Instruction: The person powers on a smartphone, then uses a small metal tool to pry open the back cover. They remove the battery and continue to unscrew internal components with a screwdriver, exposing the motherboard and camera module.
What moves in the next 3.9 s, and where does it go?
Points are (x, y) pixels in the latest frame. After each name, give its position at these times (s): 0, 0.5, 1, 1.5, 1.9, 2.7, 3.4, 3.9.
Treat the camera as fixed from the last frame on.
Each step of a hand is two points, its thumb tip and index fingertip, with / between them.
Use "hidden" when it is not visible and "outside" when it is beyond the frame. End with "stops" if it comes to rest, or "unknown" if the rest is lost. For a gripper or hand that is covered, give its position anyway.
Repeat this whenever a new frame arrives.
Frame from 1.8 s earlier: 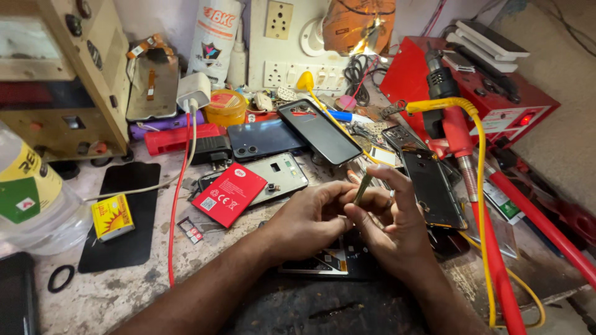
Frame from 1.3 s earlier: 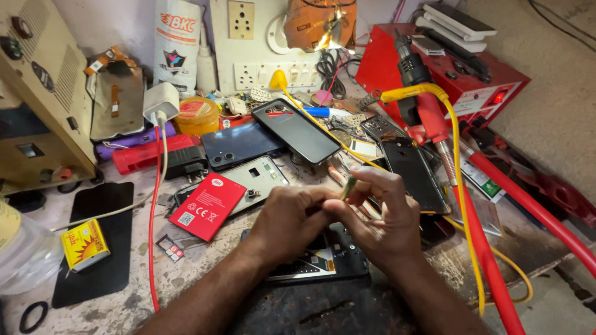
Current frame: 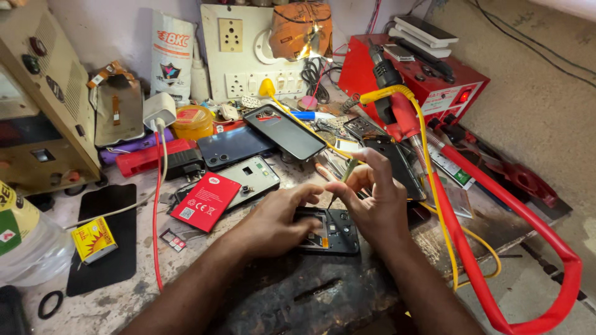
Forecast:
green precision screwdriver: (345, 178) (336, 171) (339, 172) (344, 172) (345, 173) (347, 176) (373, 161) (379, 172)
left hand: (317, 222)/(324, 188) (315, 207)/(320, 204) (318, 208)/(323, 204) (326, 210)/(321, 204) (318, 211)/(323, 204) (328, 209)/(324, 206) (318, 196)/(319, 195) (330, 232)/(321, 201)
right hand: (330, 186)/(354, 151) (329, 184)/(346, 152) (335, 183)/(352, 150) (336, 186)/(355, 149) (329, 193)/(356, 149) (338, 190)/(363, 151) (360, 173)/(399, 139) (363, 190)/(396, 150)

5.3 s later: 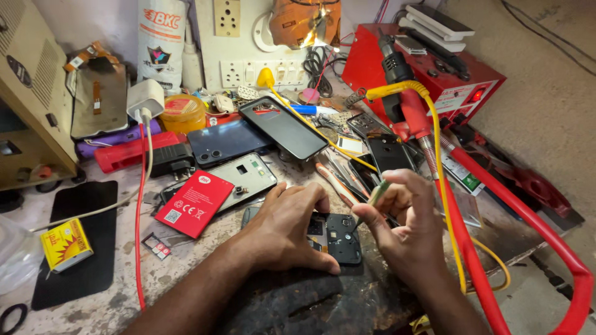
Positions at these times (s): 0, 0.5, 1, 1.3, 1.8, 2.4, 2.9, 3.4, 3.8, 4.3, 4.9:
green precision screwdriver: (374, 198) (378, 200) (380, 196) (377, 196) (384, 224) (409, 206) (412, 194) (390, 202) (375, 214) (373, 207) (375, 206)
left hand: (334, 276)/(323, 214) (334, 275)/(322, 212) (335, 275)/(323, 212) (335, 275)/(324, 212) (335, 275)/(336, 208) (343, 224)/(342, 223) (318, 196)/(318, 196) (340, 270)/(323, 220) (340, 282)/(321, 211) (339, 282)/(318, 208) (338, 283)/(339, 234)
right hand: (360, 211)/(391, 173) (371, 213)/(388, 179) (364, 211)/(391, 170) (368, 209)/(391, 168) (359, 219)/(379, 178) (407, 197)/(423, 178) (400, 200)/(436, 170) (375, 219)/(416, 178) (358, 230)/(396, 188) (359, 229)/(389, 182) (358, 227)/(383, 181)

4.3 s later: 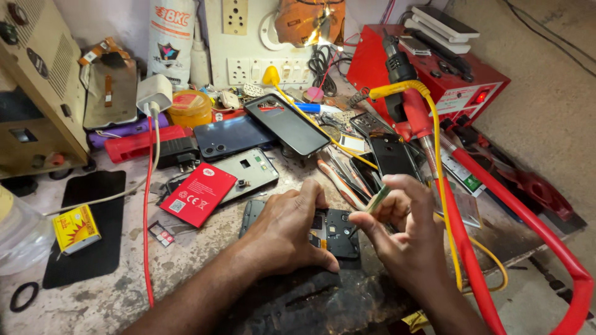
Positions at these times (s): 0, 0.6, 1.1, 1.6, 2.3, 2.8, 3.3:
left hand: (339, 274)/(321, 202) (339, 275)/(341, 228) (339, 276)/(341, 234) (346, 264)/(345, 233) (343, 262)/(350, 234) (341, 258)/(345, 229) (337, 266)/(338, 226)
right hand: (361, 223)/(391, 178) (360, 221)/(386, 176) (365, 220)/(386, 174) (359, 228)/(383, 182) (360, 230)/(391, 184) (370, 214)/(410, 171) (368, 218)/(404, 173)

